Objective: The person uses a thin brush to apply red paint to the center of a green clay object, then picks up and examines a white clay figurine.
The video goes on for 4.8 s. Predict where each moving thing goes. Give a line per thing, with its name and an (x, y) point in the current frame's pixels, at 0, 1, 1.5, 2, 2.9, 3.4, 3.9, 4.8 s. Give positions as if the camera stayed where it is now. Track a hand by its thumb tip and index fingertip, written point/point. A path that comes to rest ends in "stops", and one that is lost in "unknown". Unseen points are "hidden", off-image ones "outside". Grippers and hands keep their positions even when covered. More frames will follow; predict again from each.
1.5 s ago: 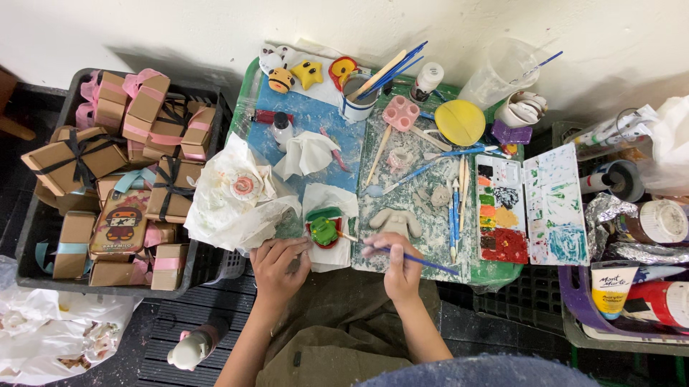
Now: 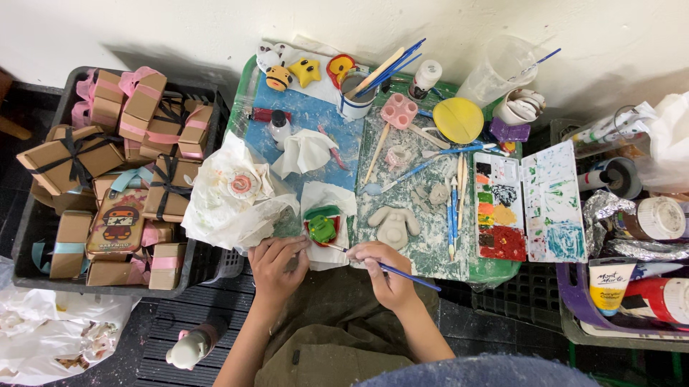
thin blue paintbrush: (385, 268) (399, 259) (394, 262) (396, 262) (402, 265) (401, 257) (408, 249) (413, 254)
right hand: (369, 260)/(362, 258) (381, 250)/(373, 243) (376, 248)/(367, 240) (382, 250)/(371, 240) (385, 253)/(375, 242) (387, 244)/(377, 235) (401, 237)/(390, 230) (407, 245)/(392, 237)

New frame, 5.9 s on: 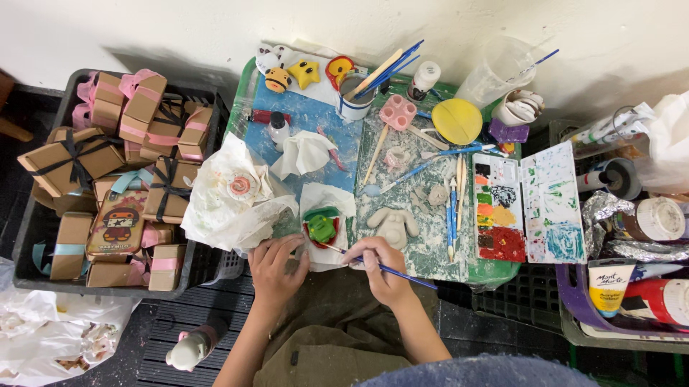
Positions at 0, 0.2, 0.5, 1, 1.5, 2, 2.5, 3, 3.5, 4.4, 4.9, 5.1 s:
thin blue paintbrush: (382, 268) (395, 270) (374, 281) (376, 274) (399, 262) (388, 263) (441, 271) (415, 265) (408, 266) (414, 260) (406, 267) (401, 261)
small white tissue sheet: (327, 213) (327, 213) (327, 213) (327, 213) (327, 213) (327, 213) (327, 213) (327, 213) (329, 213) (331, 211) (341, 216) (343, 217)
left hand: (303, 251)/(301, 240) (303, 250)/(301, 241) (303, 250)/(301, 241) (303, 250)/(301, 241) (303, 250)/(301, 241) (303, 250)/(301, 242) (303, 249)/(301, 242) (315, 255)/(295, 225) (323, 250)/(300, 220) (332, 255)/(297, 212) (312, 243)/(309, 199) (319, 249)/(310, 201)
right hand: (366, 252)/(356, 248) (382, 253)/(373, 248) (355, 266)/(349, 261) (351, 265)/(349, 255) (388, 251)/(379, 241) (375, 253)/(364, 248) (432, 262)/(439, 246) (400, 258)/(405, 251) (393, 259)/(399, 250) (409, 252)/(403, 245) (396, 260)/(393, 253) (382, 256)/(389, 246)

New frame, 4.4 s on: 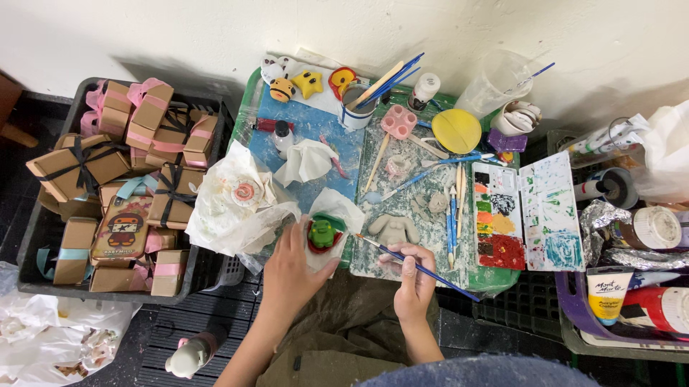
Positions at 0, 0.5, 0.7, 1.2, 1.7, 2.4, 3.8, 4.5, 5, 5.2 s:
thin blue paintbrush: (416, 267) (407, 273) (403, 267) (404, 265) (381, 271) (383, 297) (397, 277) (379, 268) (404, 273) (426, 271)
small white tissue sheet: (335, 217) (344, 223) (346, 224) (346, 233) (348, 235) (348, 235) (344, 233) (338, 228) (339, 226) (337, 222)
left hand: (335, 260)/(302, 217) (315, 248)/(313, 206) (321, 254)/(314, 206) (328, 257)/(321, 218) (330, 258)/(316, 226) (331, 257)/(317, 225) (325, 256)/(313, 226) (321, 259)/(298, 228) (318, 252)/(293, 227) (318, 247)/(290, 227)
right hand: (410, 258)/(404, 252) (397, 266)/(394, 259) (384, 262)/(391, 253) (387, 259)/(388, 253) (364, 259)/(361, 255) (359, 277)/(356, 273) (378, 267)/(375, 259) (358, 263)/(356, 253) (374, 262)/(372, 251) (409, 261)/(407, 251)

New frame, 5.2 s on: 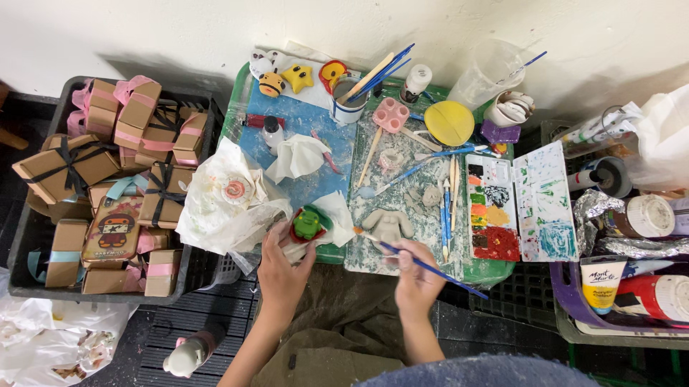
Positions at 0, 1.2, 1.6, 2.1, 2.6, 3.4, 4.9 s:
thin blue paintbrush: (420, 263) (340, 189) (318, 175) (512, 228) (499, 276) (471, 268) (464, 271)
small white tissue sheet: (329, 217) (320, 228) (309, 227) (332, 220) stops
left hand: (311, 243)/(282, 223) (292, 250)/(284, 244) (305, 248)/(295, 255) (296, 261)/(287, 266) (273, 246)/(282, 240) (334, 259)/(339, 244) (352, 237)/(346, 217)
right hand: (403, 253)/(401, 244) (338, 212)/(347, 189) (321, 187)/(320, 165) (510, 212)/(461, 212) (529, 286)/(499, 270) (479, 272)/(472, 265) (475, 274)/(469, 272)

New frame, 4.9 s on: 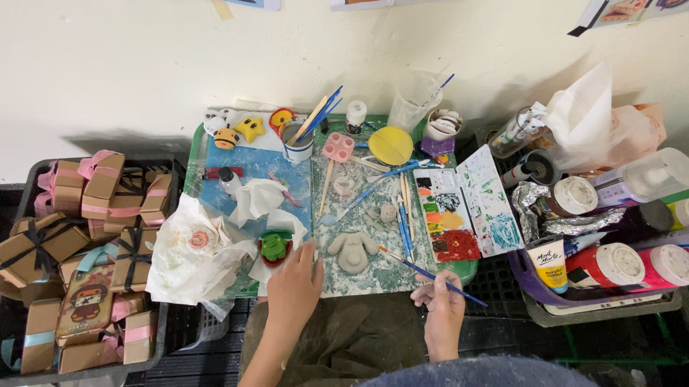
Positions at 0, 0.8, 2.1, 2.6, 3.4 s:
thin blue paintbrush: (432, 276) (425, 277) (375, 195) (391, 188) (346, 227)
wooden sculpting tool: (325, 188) (325, 188) (329, 179) (294, 195) (180, 265)
blue-handled sculpting tool: (358, 199) (358, 199) (361, 201) (369, 200) (333, 239)
left hand: (320, 262)/(311, 244) (266, 285)/(267, 289) (328, 186)/(318, 185) (294, 198)/(290, 200) (198, 268)/(192, 257)
right hand: (442, 277)/(436, 276) (432, 280)/(429, 278) (375, 200)/(371, 195) (380, 204)/(391, 204) (334, 245)/(342, 243)

